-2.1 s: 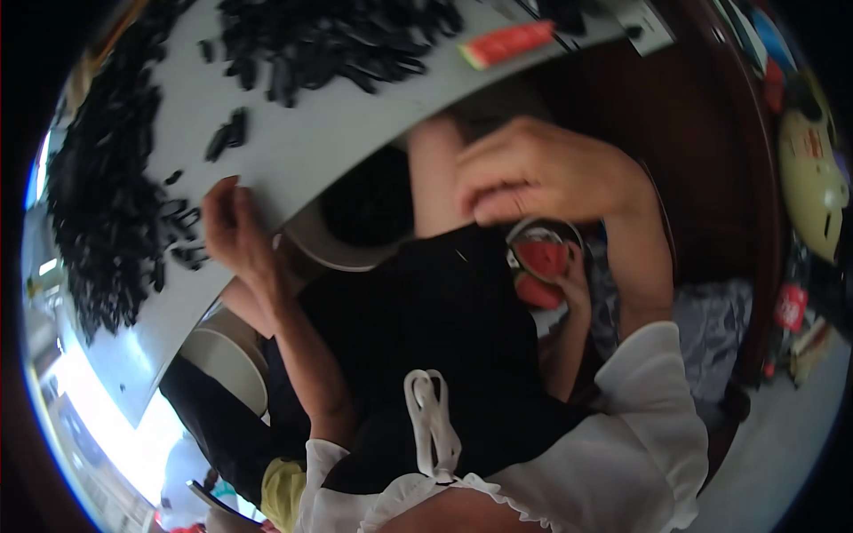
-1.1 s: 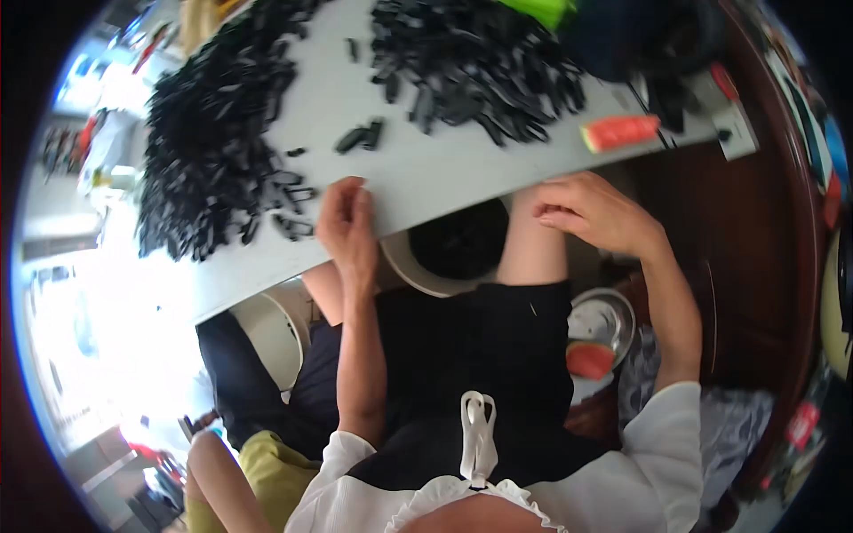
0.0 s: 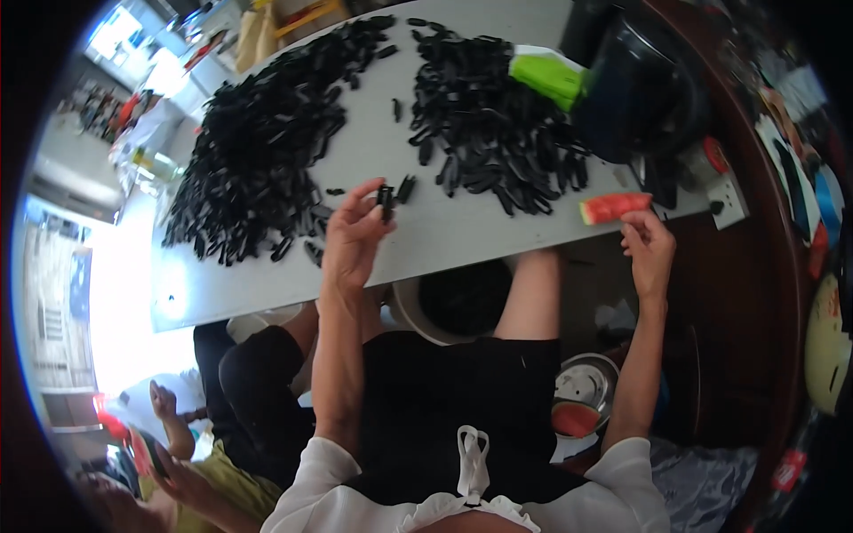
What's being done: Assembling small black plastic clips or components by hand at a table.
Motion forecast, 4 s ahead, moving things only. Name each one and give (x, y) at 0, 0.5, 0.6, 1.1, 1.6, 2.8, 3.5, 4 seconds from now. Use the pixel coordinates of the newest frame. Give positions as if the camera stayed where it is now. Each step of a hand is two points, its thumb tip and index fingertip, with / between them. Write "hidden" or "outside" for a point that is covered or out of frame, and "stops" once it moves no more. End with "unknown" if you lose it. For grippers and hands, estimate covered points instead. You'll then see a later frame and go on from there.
black plastic clip piece: (385, 203) (384, 234) (384, 239) (382, 245) (366, 257) (370, 258) (379, 285) (378, 288)
black plastic clip piece: (405, 189) (405, 189) (405, 189) (403, 193) (388, 252) (389, 257) (400, 293) (399, 299)
black plastic clip frame: hidden hidden hidden hidden hidden (432, 175) (417, 269) (406, 285)
left hand: (382, 208)/(381, 180) (375, 229)/(391, 217) (377, 232)/(391, 219) (398, 244)/(397, 230) (379, 250)/(384, 237) (378, 250)/(391, 244) (387, 276)/(405, 273) (390, 282)/(401, 287)
right hand: (625, 223)/(621, 218) (441, 217)/(437, 212) (432, 198)/(422, 192) (423, 177)/(403, 170) (405, 243)/(406, 232) (430, 177)/(432, 167) (415, 273)/(416, 261) (422, 288)/(424, 287)

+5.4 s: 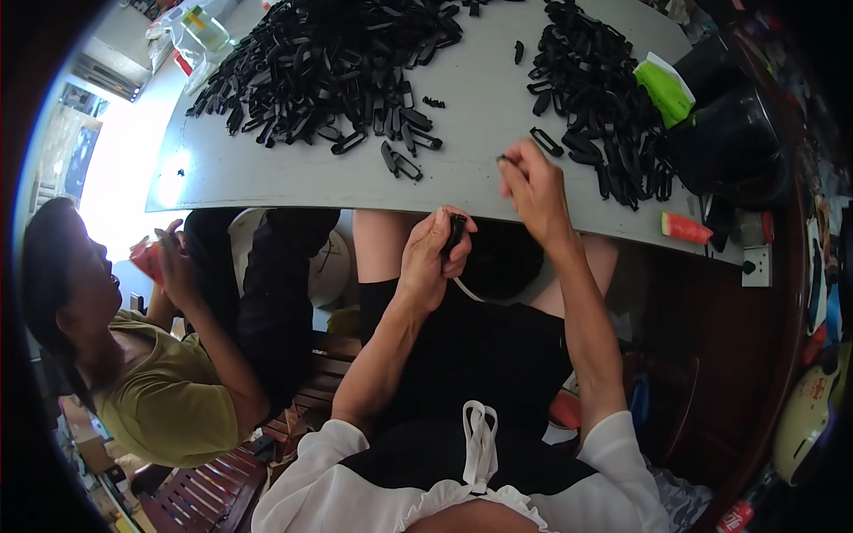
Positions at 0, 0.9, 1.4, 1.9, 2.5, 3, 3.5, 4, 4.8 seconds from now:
black plastic clip piece: (454, 232) (481, 262) (512, 251) hidden hidden hidden hidden hidden hidden
black plastic clip insert: (504, 161) (514, 213) (519, 248) hidden hidden hidden hidden hidden hidden
black plastic clip frame: (546, 141) (546, 141) (546, 141) (539, 138) (565, 169) (541, 199) (507, 214) (538, 234) hidden
black plastic clip insert: hidden hidden hidden (530, 89) (500, 150) (499, 203) (498, 218) (529, 233) hidden
left hand: (444, 204)/(472, 225) (477, 228)/(488, 246) (507, 233)/(524, 242) (538, 99)/(528, 91) (503, 133)/(507, 133) (495, 168)/(511, 204) (499, 182)/(505, 218) (521, 208)/(543, 218) (510, 144)/(523, 134)
right hand: (501, 163)/(509, 163) (496, 262)/(502, 259) (508, 266)/(500, 252) (539, 154)/(549, 151) (553, 173)/(557, 171) (529, 200)/(542, 192) (515, 221)/(523, 224) (523, 248)/(512, 229) (556, 162)/(569, 161)

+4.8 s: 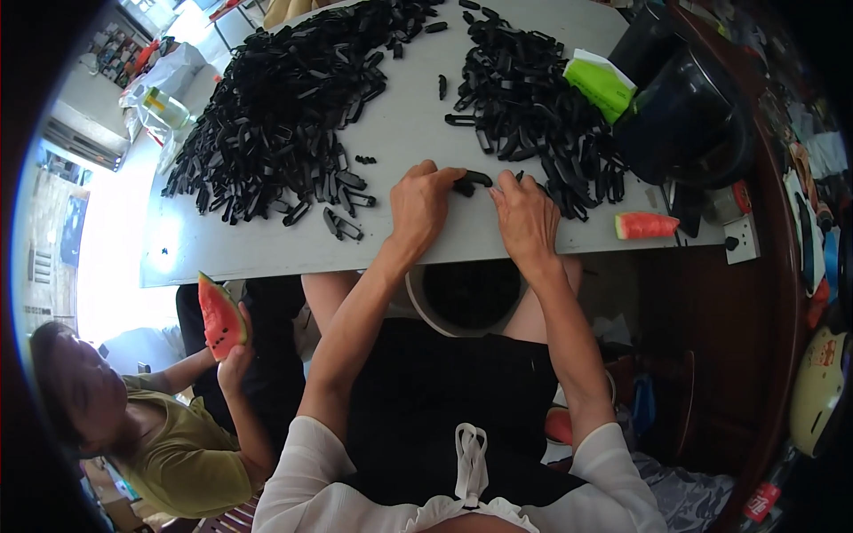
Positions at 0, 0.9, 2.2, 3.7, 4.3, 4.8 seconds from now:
black plastic clip insert: (462, 187) (469, 224) (457, 258) hidden hidden hidden
black plastic clip frame: (521, 177) (513, 209) (480, 250) hidden hidden hidden
black plastic clip frame: (477, 177) (459, 184) (459, 184) (459, 184) (492, 210) (486, 213)
black plastic clip frame: hidden hidden hidden hidden (462, 145) (455, 166)
left hand: (448, 184)/(459, 171) (470, 231)/(471, 212) (448, 240)/(468, 268) (437, 127)/(447, 113) (440, 141)/(454, 117) (436, 146)/(444, 129)
right hand: (497, 192)/(509, 188) (513, 211)/(505, 216) (482, 255)/(493, 254) (482, 234)/(467, 215) (494, 223)/(485, 209) (494, 216)/(488, 205)

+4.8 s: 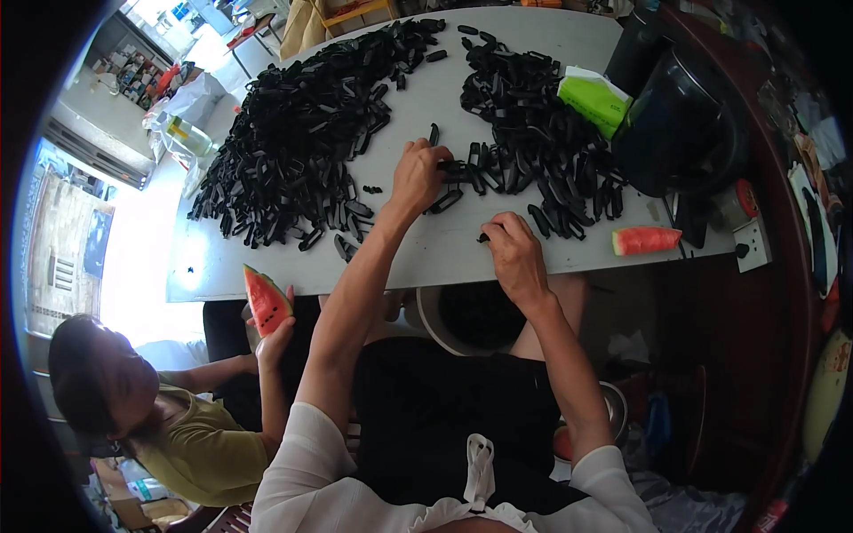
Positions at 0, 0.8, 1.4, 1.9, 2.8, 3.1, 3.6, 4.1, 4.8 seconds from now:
watermelon slice: (646, 240) (646, 240) (646, 240) (646, 240) (646, 240) (646, 240) (646, 240) (638, 248) (526, 295)
black plastic clip frame: (485, 236) (512, 246) (473, 257) (468, 260) (480, 297) hidden hidden hidden hidden
black plastic clip insert: (446, 165) (442, 168) (452, 265) (458, 265) (478, 294) hidden hidden hidden hidden
left hand: (439, 173)/(446, 157) (426, 161)/(437, 157) (439, 234)/(463, 257) (449, 239)/(460, 265) (462, 273)/(493, 281) (516, 266)/(524, 252) (595, 264)/(597, 232) (597, 262)/(600, 228) (443, 327)/(444, 241)
right hand: (493, 238)/(486, 228) (508, 242)/(489, 243) (469, 261)/(485, 265) (476, 269)/(487, 274) (482, 317)/(471, 293) (481, 326)/(498, 320) (666, 275)/(658, 267) (686, 253)/(678, 249) (626, 306)/(594, 278)

